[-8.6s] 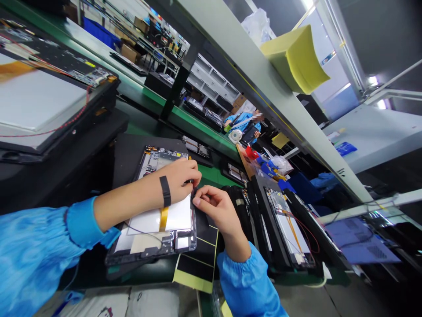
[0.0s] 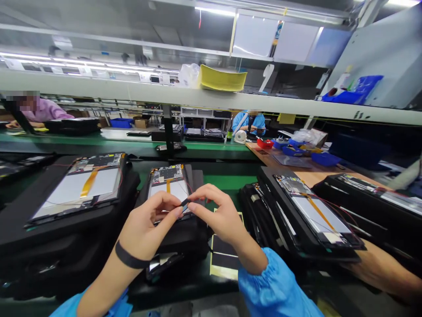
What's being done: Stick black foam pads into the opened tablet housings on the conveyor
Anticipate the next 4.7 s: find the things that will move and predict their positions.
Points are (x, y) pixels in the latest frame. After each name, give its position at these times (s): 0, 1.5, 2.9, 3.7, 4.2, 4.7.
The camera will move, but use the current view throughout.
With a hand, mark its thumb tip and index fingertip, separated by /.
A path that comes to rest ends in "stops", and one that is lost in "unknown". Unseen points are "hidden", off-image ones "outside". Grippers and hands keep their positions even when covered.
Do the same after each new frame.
black adhesive foam strip: (131, 259) (119, 247) (118, 259) (126, 262) (158, 254) hidden
small wired speaker module: (185, 204) (179, 214) (182, 213) (182, 213) hidden hidden
left hand: (182, 207)/(179, 208) (166, 216)/(182, 209) (161, 220)/(176, 215) (164, 215)/(176, 217) (180, 216)/(184, 221) unknown
right hand: (190, 206)/(188, 202) (183, 215)/(173, 219) (191, 229)/(181, 220) (183, 216)/(176, 211) (180, 209)/(167, 205) (151, 242)/(138, 253)

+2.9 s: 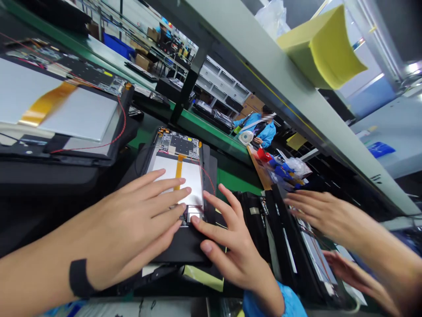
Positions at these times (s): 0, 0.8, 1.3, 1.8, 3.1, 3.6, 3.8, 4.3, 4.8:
black adhesive foam strip: (80, 278) (94, 290) (147, 264) hidden hidden (165, 264) (167, 267) hidden hidden
left hand: (172, 221)/(189, 216) (179, 218)/(188, 218) (191, 217)/(192, 224) unknown
right hand: (204, 243)/(192, 224) (199, 222)/(192, 212) (215, 225)/(208, 218) (175, 300)/outside outside unknown

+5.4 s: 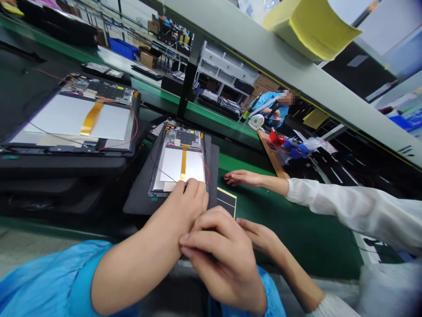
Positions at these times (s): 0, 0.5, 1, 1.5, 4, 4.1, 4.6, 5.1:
opened tablet on black foam tray: hidden hidden hidden hidden (201, 190) (200, 197) (192, 197) (192, 197)
black adhesive foam strip: hidden hidden hidden (100, 276) hidden hidden (148, 210) hidden
small black foam piece: hidden hidden (207, 280) (276, 278) hidden hidden hidden hidden
left hand: (191, 203)/(194, 201) (189, 205)/(193, 203) (185, 208)/(190, 201) (159, 203)/(171, 181) (145, 236)/(144, 202) (157, 229)/(156, 201) (160, 188)/(163, 176) (195, 219)/(196, 221)
right hand: (187, 244)/(179, 247) (189, 252)/(181, 259) (226, 286)/(211, 282) outside/(288, 300) (226, 211)/(237, 189) (224, 216)/(232, 200) (217, 216)/(230, 202) (205, 223)/(217, 208)

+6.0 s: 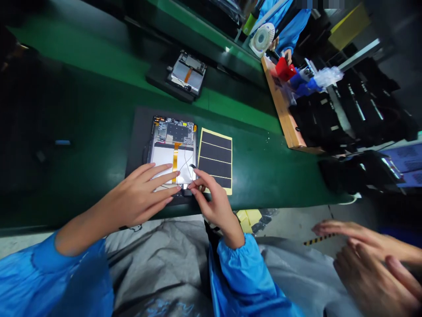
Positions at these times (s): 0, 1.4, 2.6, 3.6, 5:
small black foam piece: (193, 167) (201, 184) (192, 186) (184, 189) (184, 189)
left hand: (166, 197)/(180, 189) (180, 197)/(185, 190) (185, 188)/(183, 193) (182, 192)/(189, 190) (192, 179)/(190, 183)
right hand: (194, 189)/(190, 168) (201, 205)/(204, 186) (197, 181)/(196, 187) (212, 186)/(203, 184) (206, 235)/(206, 240)

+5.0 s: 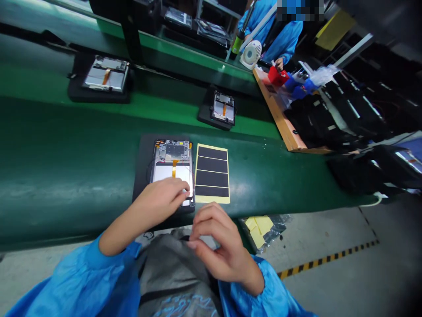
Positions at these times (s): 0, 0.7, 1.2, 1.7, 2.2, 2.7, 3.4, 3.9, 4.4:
left hand: (187, 191)/(187, 195) (195, 169)/(190, 173) (189, 171)/(193, 184) (194, 164)/(190, 173) unknown
right hand: (191, 238)/(190, 242) (194, 204)/(193, 198) (192, 205)/(192, 198) (187, 209)/(189, 195) (187, 207)/(186, 192) (193, 187)/(192, 184) (194, 181)/(196, 181) (192, 174)/(191, 174) (189, 181)/(190, 172)

